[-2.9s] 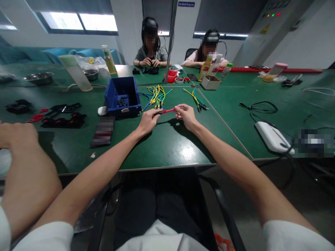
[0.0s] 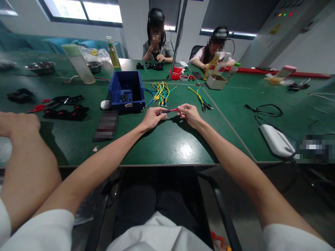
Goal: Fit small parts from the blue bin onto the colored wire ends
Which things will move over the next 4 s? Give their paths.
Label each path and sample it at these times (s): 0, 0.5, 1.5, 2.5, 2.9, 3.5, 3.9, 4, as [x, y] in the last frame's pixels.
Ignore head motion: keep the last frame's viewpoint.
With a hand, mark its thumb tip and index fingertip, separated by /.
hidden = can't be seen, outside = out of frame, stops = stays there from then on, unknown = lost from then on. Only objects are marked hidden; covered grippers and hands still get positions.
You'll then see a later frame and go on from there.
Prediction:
short red wire: [173, 110] [173, 111] [192, 97] [205, 101] [205, 104] stops
small black sleeve: [165, 111] [166, 111] hidden hidden [208, 109] stops
left hand: [168, 116]/[169, 111] [168, 115]/[168, 110] [138, 82]/[138, 87] [135, 97]/[135, 94] [135, 101]/[136, 96] [140, 100]/[137, 99] [135, 101]/[137, 99] [134, 101]/[137, 99]
right hand: [177, 108]/[180, 109] [177, 107]/[179, 109] [190, 100]/[189, 101] [206, 100]/[208, 100] [173, 103]/[176, 105] [162, 97]/[165, 98] [165, 99]/[167, 98] [168, 101]/[167, 103]

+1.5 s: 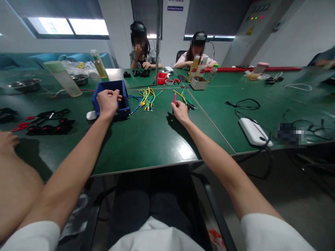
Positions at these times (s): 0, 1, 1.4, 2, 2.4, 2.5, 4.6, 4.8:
short red wire: [175, 100] [188, 102] stops
long green wire: hidden hidden hidden hidden [152, 97] [152, 98] hidden [169, 94]
left hand: [119, 91]/[121, 96] [121, 106]/[121, 102] [122, 109]/[123, 104] [126, 107]/[124, 107] [121, 109]/[124, 107] [120, 109]/[123, 107] [121, 102]/[123, 104] [121, 102]/[123, 104]
right hand: [172, 103]/[172, 104] [187, 101]/[190, 102] [157, 107]/[161, 108] [147, 102]/[151, 103] [150, 104]/[152, 103] [153, 106]/[152, 108] unknown

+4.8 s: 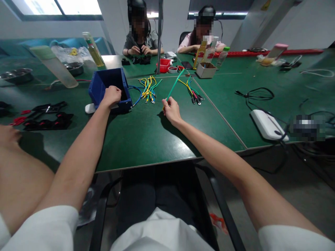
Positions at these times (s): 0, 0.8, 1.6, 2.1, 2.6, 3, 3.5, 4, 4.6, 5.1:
long green wire: [174, 84] [175, 83] [176, 86] [179, 91] [180, 93] [180, 96] [184, 92] [182, 93] [183, 95] [182, 95]
left hand: [120, 93]/[123, 96] [120, 84]/[118, 88] [152, 113]/[149, 114] [151, 110]/[151, 110] [151, 110]/[152, 110] [155, 110]/[155, 109] [157, 111]/[157, 109] [158, 111]/[159, 108] [157, 111]/[158, 106] [156, 110]/[156, 104]
right hand: [163, 99]/[163, 104] [162, 98]/[165, 105] [165, 97]/[167, 104] [163, 98]/[167, 103] [160, 102]/[165, 102] [161, 100]/[167, 100] [159, 101]/[166, 102] stops

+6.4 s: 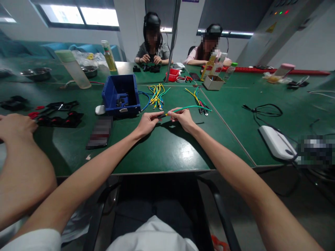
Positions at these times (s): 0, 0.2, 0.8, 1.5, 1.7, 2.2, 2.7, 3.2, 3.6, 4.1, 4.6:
right hand: [167, 113]/[168, 113] [167, 112]/[168, 113] [167, 114]/[168, 114] [167, 114]/[168, 115] [167, 114]/[167, 115] [167, 116]/[167, 116] [167, 115]/[167, 115] [167, 115]/[167, 114] [168, 110]/[167, 111] [170, 108]/[174, 110] [169, 111]/[174, 113]

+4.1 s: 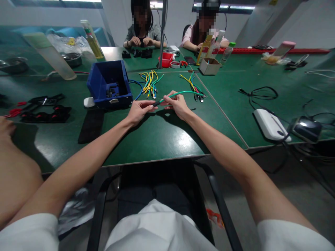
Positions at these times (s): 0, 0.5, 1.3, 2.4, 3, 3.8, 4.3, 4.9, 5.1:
long green wire: [183, 92] [181, 95] [180, 96] [179, 93] [181, 87] [179, 82] [176, 88] [173, 89] [173, 89]
left hand: [157, 108]/[156, 103] [157, 110]/[156, 104] [155, 109]/[155, 104] [154, 110]/[157, 105] [152, 110]/[158, 102] [150, 107]/[157, 107] [154, 109]/[160, 104] stops
right hand: [162, 96]/[168, 99] [161, 100]/[167, 101] [159, 100]/[163, 102] [157, 102]/[161, 102] [157, 97]/[160, 100] [154, 99]/[158, 98] [156, 98]/[168, 91] [158, 99]/[162, 98] [160, 97]/[163, 98]

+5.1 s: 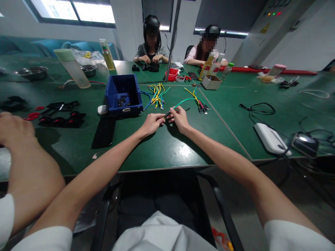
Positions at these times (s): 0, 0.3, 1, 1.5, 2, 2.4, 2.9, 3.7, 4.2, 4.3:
long green wire: [183, 102] [188, 101] [187, 101] [188, 104] [188, 103] [186, 103] [189, 100] [212, 89] [198, 88] [196, 92]
small black sleeve: [167, 115] [168, 114] [165, 115] [165, 114] [166, 114] [165, 114] [168, 113] [191, 110] hidden hidden
yellow wire: [194, 93] [194, 93] [194, 93] [194, 93] [194, 93] [194, 93] [194, 93] [194, 93] [196, 88] [200, 88]
left hand: [165, 121]/[170, 118] [165, 119]/[169, 118] [162, 119]/[165, 119] [162, 117]/[163, 118] [164, 117]/[166, 116] [164, 118]/[165, 116] [167, 118]/[168, 116] [174, 116]/[177, 116] [176, 113]/[176, 114] [176, 114]/[176, 115]
right hand: [171, 108]/[172, 110] [172, 108]/[174, 109] [170, 110]/[172, 110] [170, 109]/[172, 110] [170, 109]/[172, 110] [169, 110]/[172, 110] [172, 107]/[173, 109] [194, 104]/[195, 108] [199, 102]/[201, 104] [201, 101]/[202, 104]

